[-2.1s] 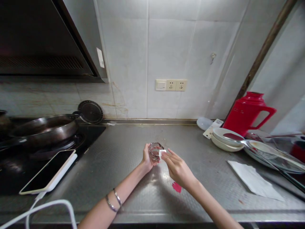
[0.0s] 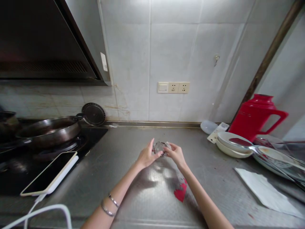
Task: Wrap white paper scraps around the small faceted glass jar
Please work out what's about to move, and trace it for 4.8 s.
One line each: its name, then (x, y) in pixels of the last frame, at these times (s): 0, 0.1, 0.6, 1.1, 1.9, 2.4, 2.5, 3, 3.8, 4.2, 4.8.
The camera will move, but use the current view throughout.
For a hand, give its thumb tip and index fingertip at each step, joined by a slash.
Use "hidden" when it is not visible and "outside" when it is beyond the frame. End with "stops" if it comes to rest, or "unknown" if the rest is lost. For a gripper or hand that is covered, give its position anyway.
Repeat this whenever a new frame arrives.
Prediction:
small white paper scrap: (167, 144) (168, 144) (162, 144) (158, 145) (162, 144) (169, 140) (164, 143) (163, 146) (161, 147) (159, 144) (162, 146)
left hand: (161, 153)/(155, 139) (166, 160)/(156, 140) (162, 156)/(153, 140) (167, 161)/(162, 145) (167, 161)/(163, 146) (167, 160)/(162, 147) (168, 161)/(163, 147) (165, 156)/(161, 147) (167, 157)/(163, 150) (167, 159)/(160, 149) (165, 155)/(159, 148)
right hand: (164, 147)/(163, 145) (163, 147)/(163, 144) (161, 147)/(159, 145) (162, 150)/(156, 146) (163, 147)/(158, 145) (171, 141)/(165, 140) (167, 142)/(162, 142) (167, 147)/(161, 147) (166, 147)/(159, 149) (163, 147)/(158, 145) (166, 146)/(160, 146)

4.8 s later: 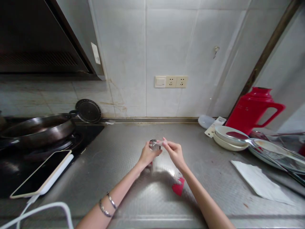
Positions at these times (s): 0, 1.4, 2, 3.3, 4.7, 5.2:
small white paper scrap: (160, 142) (162, 140) (163, 140) (161, 135) (153, 141) (155, 138)
left hand: (162, 151)/(156, 144) (162, 152)/(150, 135) (164, 159)/(157, 138) (160, 152)/(152, 139) (158, 155)/(152, 141) (160, 156)/(153, 141)
right hand: (163, 143)/(157, 142) (159, 147)/(156, 139) (164, 138)/(159, 142) (165, 135)/(159, 139) (154, 143)/(149, 144) (158, 139)/(153, 139)

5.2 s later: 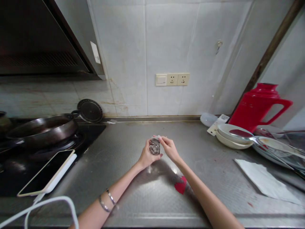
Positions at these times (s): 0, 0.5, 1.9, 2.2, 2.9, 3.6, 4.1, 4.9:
small white paper scrap: (156, 137) (161, 137) (155, 141) (152, 141) (165, 135) (159, 137) stops
left hand: (162, 155)/(155, 140) (161, 151)/(154, 141) (159, 150)/(152, 141) (162, 156)/(155, 142) (162, 153)/(154, 140) (163, 154)/(157, 137) (162, 158)/(155, 137) (163, 159)/(156, 139)
right hand: (159, 138)/(154, 138) (163, 137)/(158, 137) (157, 143)/(151, 141) (156, 145)/(150, 143) (167, 135)/(162, 137) (156, 145)/(155, 137) (159, 138)/(154, 141) (162, 137)/(158, 141)

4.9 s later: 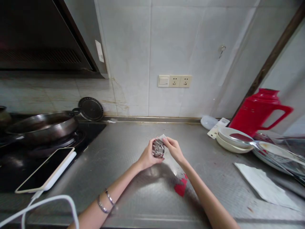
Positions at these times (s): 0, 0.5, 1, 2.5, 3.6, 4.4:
small white paper scrap: (162, 137) (158, 140) (158, 139) (159, 138) (156, 143) (158, 140)
left hand: (164, 160)/(157, 139) (160, 155)/(153, 139) (159, 159)/(156, 139) (165, 156)/(158, 141) (166, 158)/(158, 143) (166, 153)/(159, 141)
right hand: (163, 138)/(160, 142) (161, 144)/(154, 142) (159, 142)/(155, 141) (162, 140)/(158, 138) (160, 147)/(154, 147) (160, 143)/(155, 140)

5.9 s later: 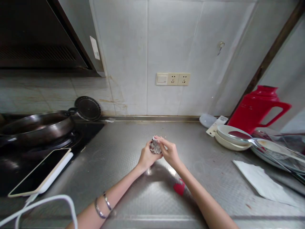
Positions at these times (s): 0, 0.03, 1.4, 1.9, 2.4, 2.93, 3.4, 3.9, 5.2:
small white paper scrap: (155, 138) (155, 138) (158, 136) (160, 138) (159, 139) (157, 138) (162, 136) (159, 138) (161, 132)
left hand: (163, 154)/(156, 142) (163, 154)/(156, 142) (161, 150)/(154, 138) (162, 158)/(150, 133) (161, 154)/(154, 140) stops
right hand: (159, 142)/(154, 138) (158, 143)/(153, 139) (156, 148)/(155, 135) (158, 140)/(155, 141) (159, 138)/(156, 141) (159, 140)/(154, 140) (165, 136)/(159, 138) (161, 139)/(156, 139) (164, 133)/(160, 135)

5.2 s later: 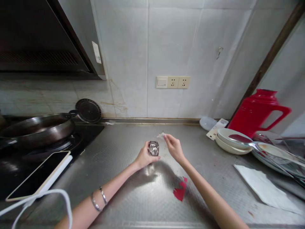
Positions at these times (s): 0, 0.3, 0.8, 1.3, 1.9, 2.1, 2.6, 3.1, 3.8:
small faceted glass jar: (153, 149) (155, 149) (153, 153) (156, 155) (153, 152) stops
small white paper scrap: (161, 135) (158, 140) (153, 147) (158, 144) (160, 145) (157, 144) (159, 140) (153, 149) (158, 144)
left hand: (160, 158)/(154, 144) (162, 159)/(156, 146) (159, 159)/(155, 148) (163, 163)/(157, 150) (161, 159)/(155, 149) (161, 158)/(154, 149) (161, 158)/(154, 148) (161, 159)/(155, 150) (160, 158)/(153, 144)
right hand: (164, 137)/(160, 138) (159, 142)/(155, 142) (157, 152)/(149, 148) (160, 145)/(155, 144) (162, 145)/(157, 145) (160, 145)/(155, 143) (161, 145)/(156, 142) (157, 153)/(150, 153) (157, 150)/(153, 144)

